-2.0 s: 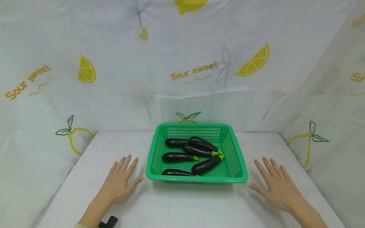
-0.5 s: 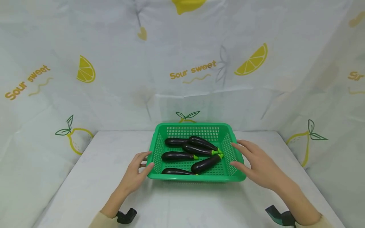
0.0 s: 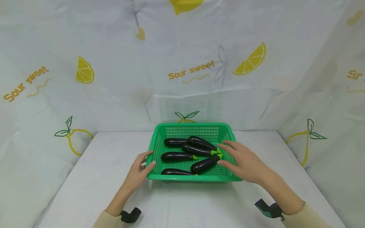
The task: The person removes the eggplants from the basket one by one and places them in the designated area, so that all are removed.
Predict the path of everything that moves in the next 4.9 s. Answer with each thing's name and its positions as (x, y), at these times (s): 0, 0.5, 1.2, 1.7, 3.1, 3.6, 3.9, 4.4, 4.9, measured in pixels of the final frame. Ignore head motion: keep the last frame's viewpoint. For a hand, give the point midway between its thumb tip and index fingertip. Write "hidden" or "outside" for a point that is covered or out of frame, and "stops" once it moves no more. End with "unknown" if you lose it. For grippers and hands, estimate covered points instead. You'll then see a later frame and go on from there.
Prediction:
dark purple eggplant: (206, 164) (206, 164) (204, 165) (204, 164) (202, 164) (202, 163) (204, 161) (210, 158) (218, 152)
right hand: (223, 154) (213, 156) (207, 161) (204, 163) (201, 167) (203, 164) (205, 162) (211, 160) (219, 154)

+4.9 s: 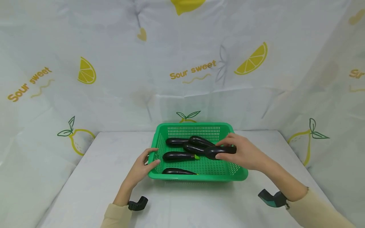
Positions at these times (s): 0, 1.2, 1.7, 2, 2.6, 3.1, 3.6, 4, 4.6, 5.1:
dark purple eggplant: (220, 151) (243, 135) (250, 136) (252, 140) (250, 149) (251, 154) (251, 154) (251, 154) stops
right hand: (221, 154) (247, 137) (255, 136) (256, 140) (254, 150) (253, 154) (254, 154) (254, 152) (256, 142) (250, 136)

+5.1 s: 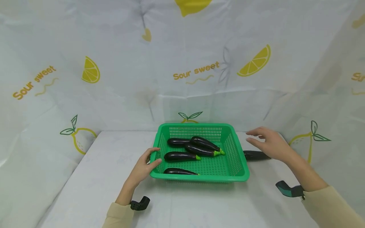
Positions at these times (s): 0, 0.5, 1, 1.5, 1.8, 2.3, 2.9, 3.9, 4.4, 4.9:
right hand: (252, 138) (239, 134) (226, 127) (216, 126) (211, 126) (206, 129) (204, 134) (203, 139) (200, 137) (198, 135)

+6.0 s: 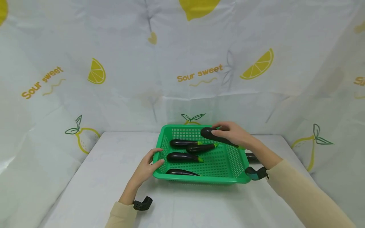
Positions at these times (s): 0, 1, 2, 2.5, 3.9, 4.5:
dark purple eggplant: (219, 137) (239, 138) (257, 147) (262, 152) (263, 166) (264, 167)
right hand: (216, 131) (239, 137) (258, 148) (264, 152) (261, 168) (261, 169)

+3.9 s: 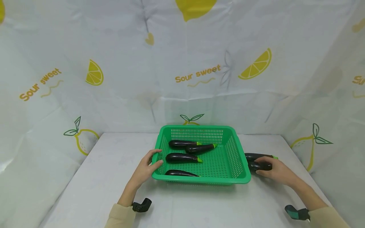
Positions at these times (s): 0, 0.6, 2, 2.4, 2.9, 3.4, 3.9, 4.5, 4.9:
right hand: (260, 169) (261, 169) (257, 150) (250, 145) (237, 139) (223, 136) (210, 135) (202, 135) (197, 138)

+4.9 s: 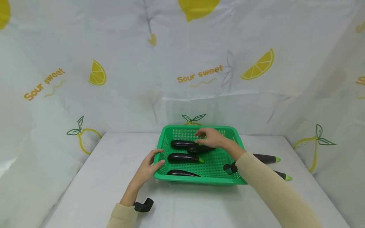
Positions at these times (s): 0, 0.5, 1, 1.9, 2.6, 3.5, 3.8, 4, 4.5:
dark purple eggplant: (201, 149) (199, 148) (199, 149) (199, 146) (199, 139) (213, 133) (220, 136) (225, 140) (239, 148)
right hand: (199, 139) (199, 145) (199, 148) (197, 145) (200, 138) (215, 133) (223, 136) (228, 140) (241, 148)

